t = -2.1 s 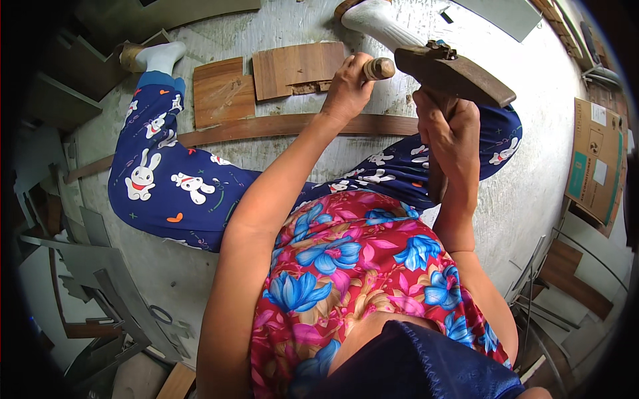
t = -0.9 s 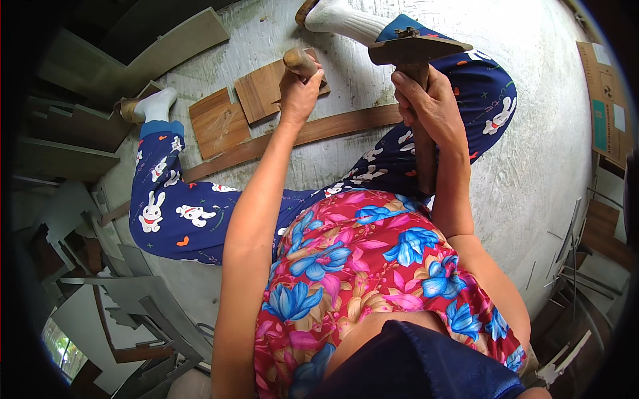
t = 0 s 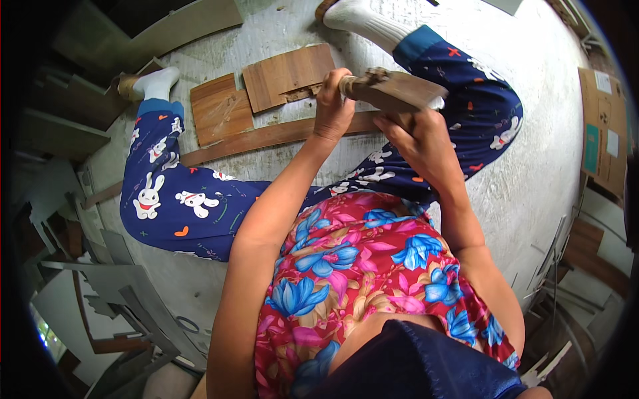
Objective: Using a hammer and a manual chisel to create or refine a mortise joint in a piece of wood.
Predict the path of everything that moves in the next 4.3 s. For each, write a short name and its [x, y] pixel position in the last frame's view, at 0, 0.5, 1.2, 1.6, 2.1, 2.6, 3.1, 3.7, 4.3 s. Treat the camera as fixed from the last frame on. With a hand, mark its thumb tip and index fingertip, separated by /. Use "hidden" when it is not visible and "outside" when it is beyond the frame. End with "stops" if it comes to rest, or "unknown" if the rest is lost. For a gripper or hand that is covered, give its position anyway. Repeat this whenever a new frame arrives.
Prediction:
wooden-handled hammer: [404, 112] [414, 96] [439, 82] [438, 85] [436, 84] [404, 95] [412, 97] [424, 75] [437, 78]
wooden-handled chisel: [339, 87] [338, 70] [326, 35] [312, 75] [335, 93] [343, 83] [347, 75] [326, 45] [313, 52]
left hand: [353, 88]/[349, 76] [349, 72]/[341, 58] [334, 40]/[327, 41] [332, 73]/[324, 66] [351, 87]/[346, 78] [358, 82]/[350, 69] [356, 78]/[351, 66] [339, 49]/[325, 41] [329, 56]/[320, 51]
right hand: [388, 129]/[394, 116] [390, 106]/[401, 101] [422, 71]/[421, 81] [420, 73]/[421, 82] [416, 78]/[419, 86] [393, 108]/[398, 83] [393, 109]/[399, 91] [402, 76]/[412, 81] [422, 68]/[423, 77]

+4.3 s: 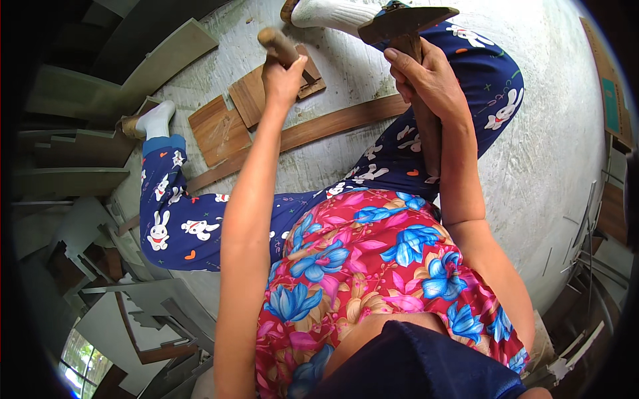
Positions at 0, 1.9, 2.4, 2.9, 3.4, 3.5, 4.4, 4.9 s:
wooden-handled hammer: [409, 58] [365, 65] [387, 73] [374, 77] [372, 74] [373, 74] [444, 137] [431, 111]
wooden-handled chisel: [289, 57] [302, 50] [257, 76] [274, 74] [285, 76] [290, 81] [334, 89] [335, 86]
left hand: [304, 57]/[296, 54] [321, 56]/[307, 47] [266, 68]/[265, 68] [288, 72]/[279, 65] [305, 75]/[299, 70] [309, 77]/[302, 71] [344, 85]/[333, 78] [343, 83]/[335, 74]
right hand: [387, 52]/[395, 60] [343, 77]/[360, 78] [361, 61]/[369, 66] [350, 69]/[363, 79] [348, 72]/[362, 77] [347, 73]/[362, 77] [399, 143]/[399, 114] [392, 125]/[392, 110]

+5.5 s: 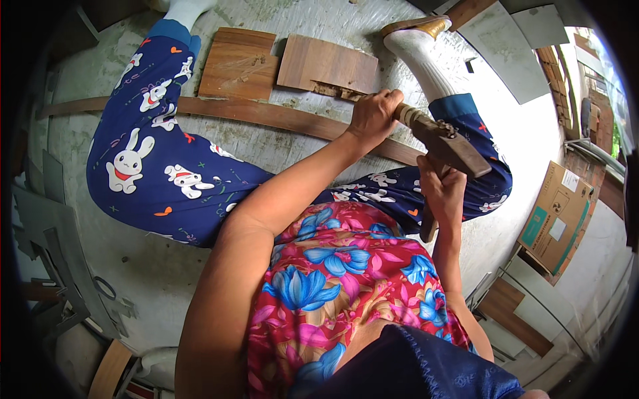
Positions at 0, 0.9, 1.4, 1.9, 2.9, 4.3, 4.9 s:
wooden-handled hammer: [444, 162] [452, 184] [441, 181] [462, 179] [455, 162] [432, 142] [447, 162]
wooden-handled chisel: [391, 109] [371, 45] [356, 60] [374, 96] [377, 58] [371, 84] [370, 46]
left hand: [398, 109]/[398, 100] [379, 51]/[368, 54] [364, 68]/[357, 63] [386, 99]/[379, 89] [378, 69]/[373, 56] [377, 89]/[374, 82] [380, 59]/[363, 48]
right hand: [423, 158]/[424, 161] [432, 177]/[431, 181] [421, 176]/[423, 172] [426, 162]/[429, 155] [431, 158]/[431, 163] [406, 147]/[408, 150] [424, 155]/[424, 161]

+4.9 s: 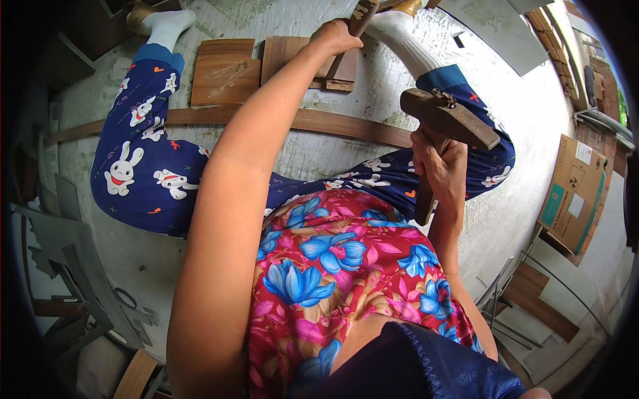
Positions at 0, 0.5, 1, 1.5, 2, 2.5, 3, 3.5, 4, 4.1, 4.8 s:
wooden-handled hammer: [439, 138] [433, 134] [393, 96] [403, 75] [426, 76] [393, 113] [387, 120] [372, 116] stops
wooden-handled chisel: [349, 35] [341, 52] [342, 63] [338, 57] [316, 44] [280, 46] [255, 64] [250, 71] stops
left hand: [363, 47]/[346, 38] [355, 63]/[345, 54] [356, 75]/[357, 56] [354, 67]/[350, 53] [329, 53]/[323, 50] [292, 51]/[275, 50] [271, 70]/[253, 58] [334, 94]/[337, 86] [337, 92]/[337, 84] [333, 89]/[332, 80] [261, 53]/[243, 44]
right hand: [412, 133]/[414, 139] [404, 133]/[407, 134] [375, 110]/[388, 111] [379, 86]/[387, 78] [403, 69]/[409, 84] [381, 98]/[381, 109] [376, 113]/[386, 113] [368, 100]/[387, 104] [364, 109]/[384, 106] [364, 110]/[384, 106] [365, 114]/[384, 108]

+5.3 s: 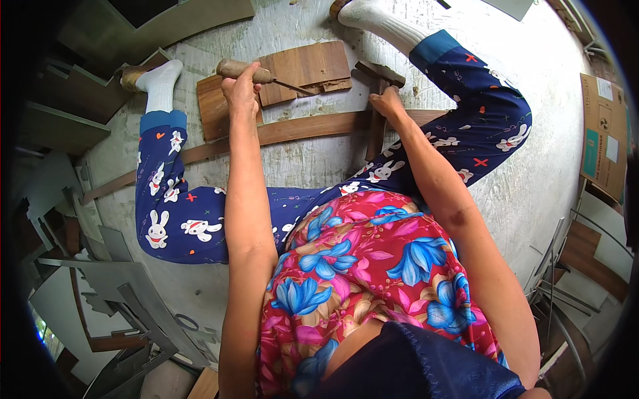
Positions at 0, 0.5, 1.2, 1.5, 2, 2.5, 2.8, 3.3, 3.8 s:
wooden-handled hammer: [380, 100] [374, 90] [392, 57] [395, 60] [419, 86] [429, 109] [433, 97] [428, 100] [401, 61]
wooden-handled chisel: [264, 77] [265, 76] [299, 51] [309, 50] [320, 42] [297, 42] [298, 41] [302, 41] [309, 41]
left hand: [255, 62]/[249, 66] [260, 63]/[254, 67] [324, 35]/[299, 36] [333, 37]/[306, 34] [342, 31]/[313, 19] [313, 31]/[292, 34] [312, 29]/[291, 32] [317, 29]/[293, 31] [325, 32]/[300, 32]
right hand: [368, 96]/[384, 91] [362, 85]/[368, 83] [380, 61]/[374, 40] [384, 69]/[377, 40] [412, 102]/[397, 73] [427, 132]/[407, 92] [427, 115]/[408, 83] [420, 119]/[404, 88] [390, 83]/[384, 49]

